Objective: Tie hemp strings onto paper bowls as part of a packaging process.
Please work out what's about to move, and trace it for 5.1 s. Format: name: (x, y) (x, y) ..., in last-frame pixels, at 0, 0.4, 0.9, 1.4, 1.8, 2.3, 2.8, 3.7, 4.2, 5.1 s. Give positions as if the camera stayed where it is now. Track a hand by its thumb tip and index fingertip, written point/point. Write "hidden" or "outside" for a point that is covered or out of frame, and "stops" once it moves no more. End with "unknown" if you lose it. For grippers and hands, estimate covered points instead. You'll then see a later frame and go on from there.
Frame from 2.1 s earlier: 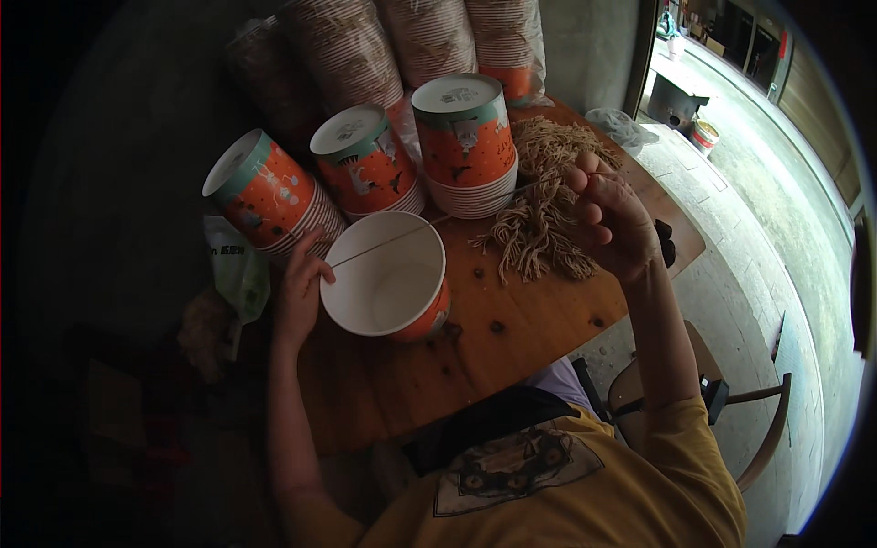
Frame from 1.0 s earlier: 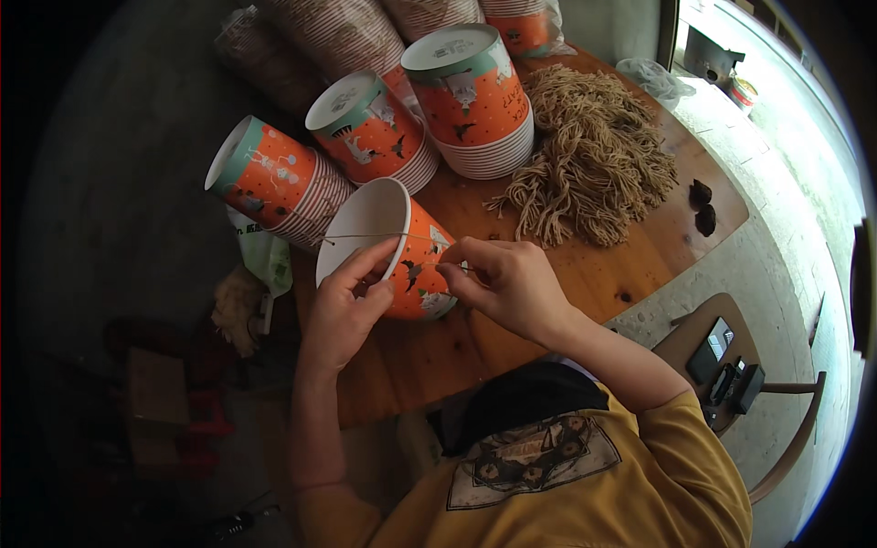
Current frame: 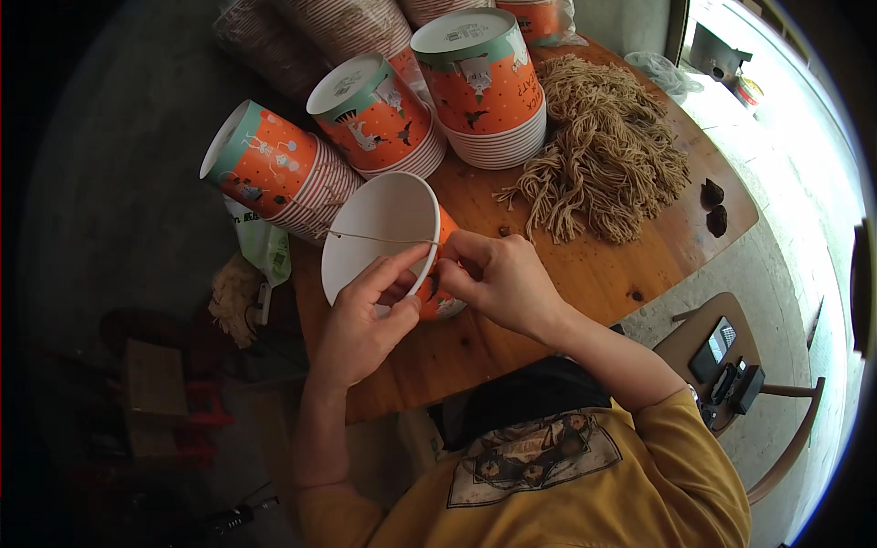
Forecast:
hemp string: (400, 241) (404, 237) (435, 236) (452, 235) (447, 195) (448, 195) (443, 203) (407, 237) (404, 223) (394, 221)
left hand: (413, 299)/(425, 248) (441, 266)/(445, 264) (420, 231)/(427, 237) (453, 237)/(463, 235) (458, 239)/(469, 242) (461, 243)/(470, 240) (471, 254)/(471, 244) (478, 261)/(465, 241) (475, 253)/(460, 235) (459, 242)/(472, 218)
right hand: (449, 267)/(454, 264) (462, 275)/(464, 271) (487, 271)/(488, 266) (445, 231)/(448, 218) (485, 243)/(490, 225) (467, 278)/(482, 267) (495, 242)/(480, 225) (517, 248)/(521, 245) (490, 261)/(493, 241) (480, 245)/(488, 227)

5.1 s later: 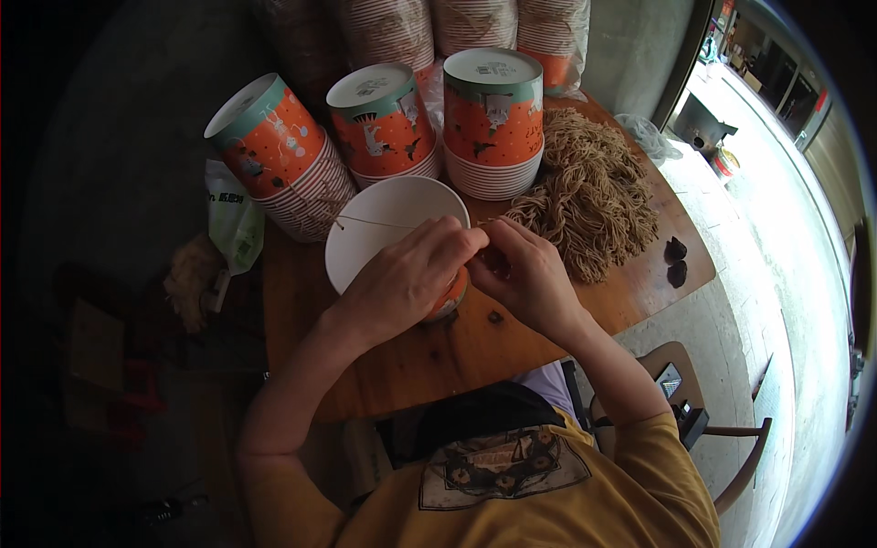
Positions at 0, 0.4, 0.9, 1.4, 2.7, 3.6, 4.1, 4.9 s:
left hand: (455, 257)/(474, 236) (442, 269)/(449, 245) (453, 266)/(464, 246) (447, 261)/(451, 253) (439, 249)/(449, 235) (453, 267)/(464, 236) (451, 257)/(451, 249) (458, 247)/(454, 234)

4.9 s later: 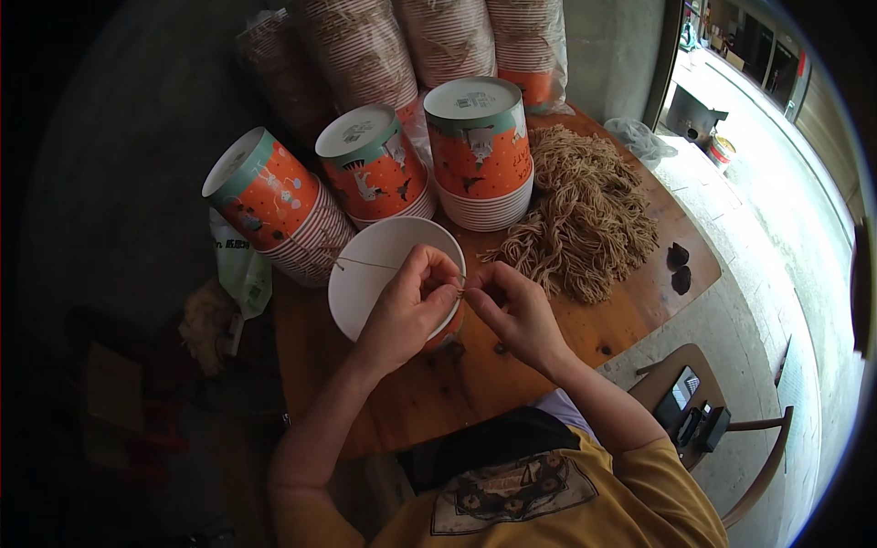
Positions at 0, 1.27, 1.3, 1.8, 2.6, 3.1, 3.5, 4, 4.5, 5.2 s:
orange paper bowl: (396, 281) (396, 281) (396, 281) (396, 281) (396, 281) (396, 281) (396, 281) (397, 294) (421, 370) (249, 81)
hemp string: (385, 267) (382, 265) (382, 266) (384, 261) (384, 262) (388, 267) (380, 263) (385, 268) (449, 247) (315, 150)
left hand: (456, 286)/(451, 274) (454, 277)/(450, 264) (454, 277)/(450, 264) (449, 278)/(448, 266) (461, 286)/(457, 271) (457, 286)/(453, 278) (452, 288)/(450, 281) (468, 308)/(463, 297) (392, 299)/(397, 268) (163, 117)/(200, 96)
right hand: (469, 296)/(476, 291) (470, 300)/(471, 284) (469, 298)/(472, 283) (472, 284)/(467, 283) (476, 275)/(471, 280) (481, 274)/(477, 276) (482, 276)/(480, 273) (464, 294)/(463, 280) (498, 209)/(475, 198) (318, 10)/(308, 30)

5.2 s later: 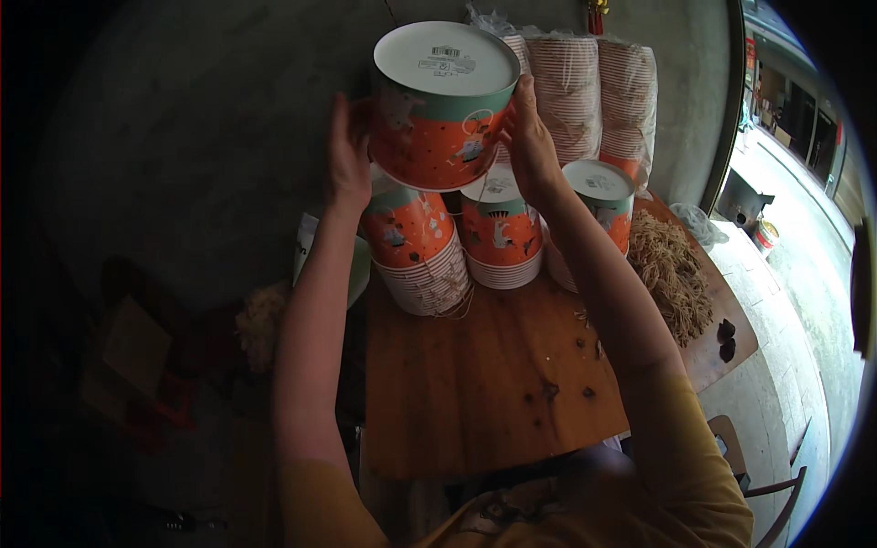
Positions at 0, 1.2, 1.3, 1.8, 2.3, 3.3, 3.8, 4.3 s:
orange paper bowl: (438, 110) (403, 207) stops
orange paper bowl: (599, 208) (599, 208) (595, 215) (596, 188) (618, 181) (516, 334) stops
hemp string: (484, 192) (462, 297) (462, 297) hidden hidden hidden hidden hidden
hemp string: hidden hidden hidden hidden hidden hidden (630, 342) (609, 373)
left hand: (334, 104)/(374, 101) (358, 290)/(357, 277) (376, 302)/(377, 290) (475, 340)/(481, 335) (521, 288)/(511, 240) (529, 379)/(527, 377) (529, 379)/(531, 373) (578, 399)/(580, 379)
right hand: (530, 79)/(488, 84) (547, 192)/(564, 141) (562, 200)/(572, 160) (561, 155)/(566, 147) (653, 181)/(657, 146) (667, 274)/(672, 276) (617, 388)/(619, 385) (605, 342)/(598, 355)

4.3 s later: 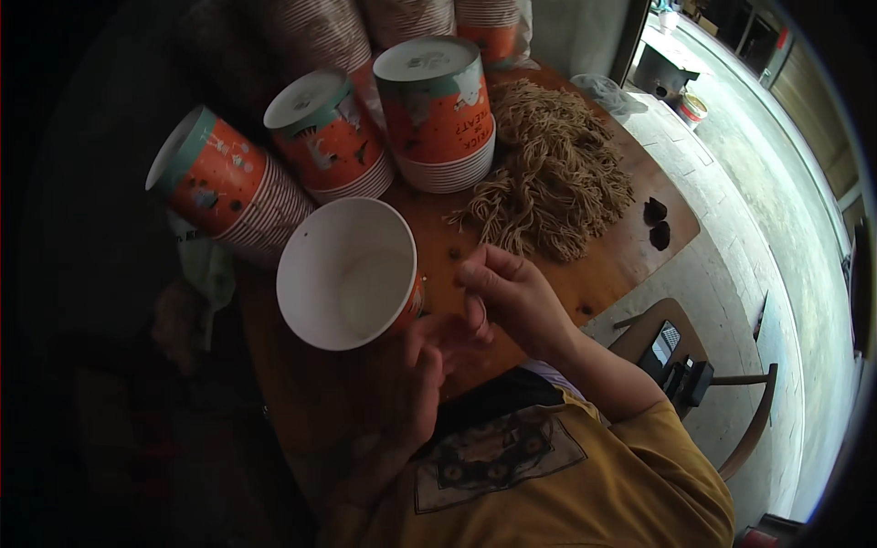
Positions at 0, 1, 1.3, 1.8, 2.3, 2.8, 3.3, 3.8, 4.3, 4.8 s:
orange paper bowl: (349, 274) (349, 274) (349, 274) (349, 274) (351, 265) (351, 262) (355, 261) (371, 265) (377, 268) (386, 265)
hemp string: (481, 304) (520, 285) (522, 287) (523, 281) (527, 281) (525, 280) (525, 278) (532, 277) (448, 279) (449, 261)
left hand: (435, 355)/(447, 316) (437, 370)/(437, 365) (436, 368)/(423, 371) (396, 361)/(383, 351) (379, 315)/(379, 284) (386, 310)/(385, 273) (396, 311)/(395, 276) (427, 279)/(427, 287) (404, 246)/(409, 254) (440, 226)/(445, 231)
right hand: (466, 265)/(461, 283) (454, 347)/(458, 338) (445, 357)/(450, 355) (444, 341)/(444, 339) (421, 306)/(433, 299) (408, 296)/(422, 286) (413, 292)/(424, 285) (442, 288)/(457, 282) (479, 294)/(483, 274) (438, 233)/(432, 221)

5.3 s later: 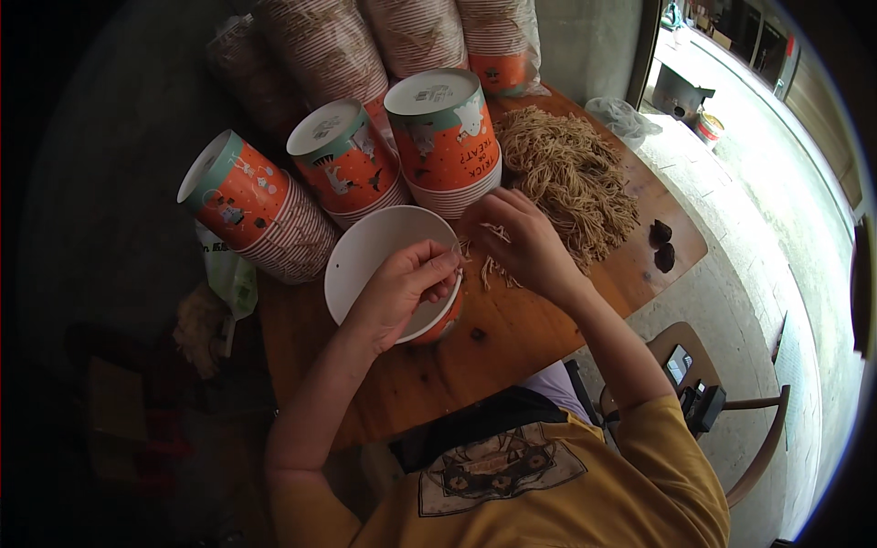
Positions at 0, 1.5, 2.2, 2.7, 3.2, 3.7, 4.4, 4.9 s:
left hand: (451, 253)/(458, 262) (456, 271)/(453, 252) (454, 273)/(457, 249) (449, 269)/(470, 243) (445, 270)/(450, 249) (446, 267)/(444, 258) (447, 258)/(441, 238) (450, 258)/(443, 236)
right hand: (473, 235)/(476, 225) (479, 273)/(477, 260) (476, 276)/(476, 260) (463, 272)/(471, 257) (464, 271)/(471, 263) (462, 276)/(470, 266) (467, 268)/(473, 256) (468, 270)/(466, 260)

